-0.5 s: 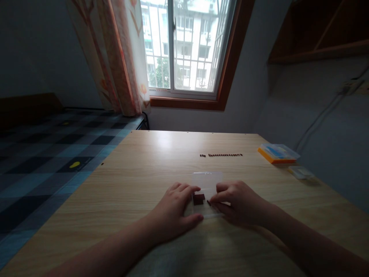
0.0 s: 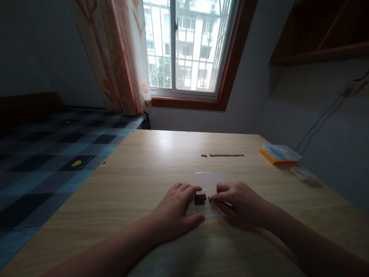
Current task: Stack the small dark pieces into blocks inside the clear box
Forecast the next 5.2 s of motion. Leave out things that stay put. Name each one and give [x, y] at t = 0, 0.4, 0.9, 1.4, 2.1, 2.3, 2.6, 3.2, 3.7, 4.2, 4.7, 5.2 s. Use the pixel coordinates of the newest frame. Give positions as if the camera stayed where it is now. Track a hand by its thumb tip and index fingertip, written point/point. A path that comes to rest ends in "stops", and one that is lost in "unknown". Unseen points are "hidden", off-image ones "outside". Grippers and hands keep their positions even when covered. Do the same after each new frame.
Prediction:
small dark brown piece: [202, 155] [202, 155] [202, 155] [202, 155] [202, 155] [202, 155] [202, 155] [202, 155] [202, 155] [203, 155] [203, 155] [214, 154]
small dark brown piece: [204, 155] [204, 155] [204, 155] [204, 155] [204, 155] [204, 155] [204, 155] [204, 155] [204, 155] [204, 155] [205, 155] [216, 154]
right hand: [218, 203]/[212, 207] [216, 202]/[209, 205] [215, 202]/[210, 205] [215, 200]/[209, 204] [215, 201]/[211, 207] [215, 201]/[211, 206] [225, 190]/[218, 190] [223, 166]/[218, 160] [203, 156]/[202, 153] [202, 156]/[202, 156] [203, 155]/[203, 155] [215, 153]/[215, 153]

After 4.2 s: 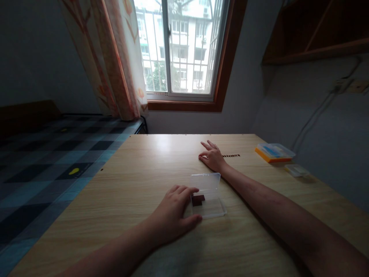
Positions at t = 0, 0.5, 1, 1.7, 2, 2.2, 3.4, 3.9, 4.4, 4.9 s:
small dark brown piece: [199, 157] [200, 157] [211, 156] [212, 205] [209, 206] [207, 206] [204, 203] stops
small dark brown piece: [201, 157] [201, 157] [212, 156] [213, 205] hidden hidden hidden hidden hidden hidden
right hand: [199, 158]/[199, 158] [200, 157]/[200, 158] [212, 155]/[212, 155] [214, 208]/[214, 208] [211, 208]/[211, 211] [210, 208]/[210, 209] [214, 208]/[212, 212] [213, 208]/[210, 211] [215, 208]/[210, 211] [215, 207]/[213, 211]

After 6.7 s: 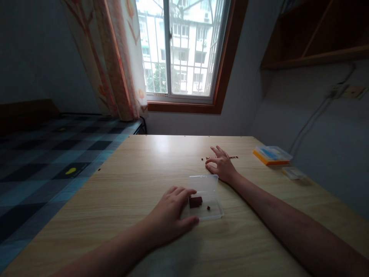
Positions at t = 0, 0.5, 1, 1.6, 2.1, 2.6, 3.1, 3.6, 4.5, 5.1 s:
small dark brown piece: [206, 163] [216, 171] [212, 197] [201, 204] [199, 206] [198, 205] [198, 206] hidden hidden hidden
left hand: [195, 220]/[198, 195] [194, 220]/[198, 195] [195, 220]/[199, 195] [196, 220]/[199, 196] [196, 220]/[199, 196] [196, 221]/[199, 196] [195, 221]/[198, 195] [196, 220]/[199, 195] [192, 217]/[198, 194] [190, 213]/[193, 198]
right hand: [208, 166]/[206, 164] [218, 170]/[217, 170] [219, 198]/[215, 200] [208, 206]/[205, 211] [208, 208]/[204, 213] [207, 207]/[202, 212] [208, 208]/[203, 213] [216, 188]/[210, 188] [235, 158]/[232, 148] [247, 153]/[241, 149]

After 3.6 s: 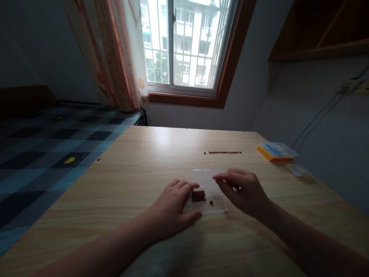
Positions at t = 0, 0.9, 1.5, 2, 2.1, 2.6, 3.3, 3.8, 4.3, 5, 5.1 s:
small dark brown piece: [240, 152] [240, 152] [240, 152] [242, 150] [243, 151] [244, 153] [213, 191] [209, 197] stops
left hand: [198, 214]/[201, 189] [194, 210]/[200, 188] [192, 206]/[195, 191] [190, 206]/[196, 187] [191, 206]/[195, 188] [191, 209]/[196, 191] [194, 211]/[197, 189] [195, 213]/[197, 190] stops
right hand: [220, 183]/[214, 182] [238, 153]/[235, 143] [250, 149]/[245, 145] [242, 152]/[240, 152] [243, 153]/[241, 153] [245, 155]/[243, 155] [216, 194]/[215, 199] [214, 197]/[211, 202] [218, 201]/[215, 207] stops

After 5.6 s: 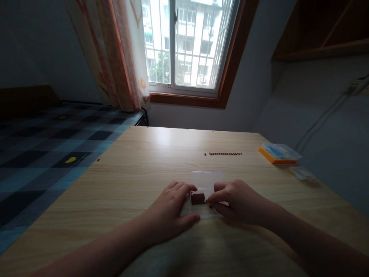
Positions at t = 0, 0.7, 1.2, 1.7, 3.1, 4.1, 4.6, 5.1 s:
small dark brown piece: [211, 206] [211, 206] [211, 206] [211, 206] [211, 206] [206, 195] stops
right hand: [216, 205]/[209, 209] [215, 204]/[209, 209] [215, 204]/[209, 208] [214, 204]/[210, 209] [217, 203]/[215, 209] [212, 200]/[208, 202] [213, 199]/[209, 203] [217, 193]/[211, 191]

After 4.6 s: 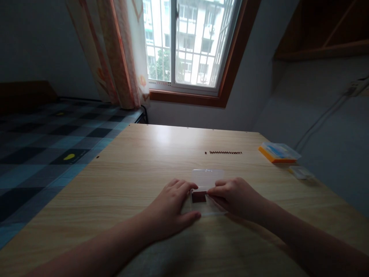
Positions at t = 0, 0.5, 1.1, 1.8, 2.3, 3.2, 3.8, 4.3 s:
small dark brown piece: [206, 153] [206, 153] [206, 153] [209, 156] [216, 168] [226, 177] [229, 178] [235, 187]
right hand: [213, 197]/[210, 201] [218, 191]/[211, 189] [223, 161]/[218, 153] [210, 159]/[208, 158] [217, 170]/[215, 170] [223, 178]/[221, 178] [227, 180]/[223, 181] [230, 188]/[227, 189]

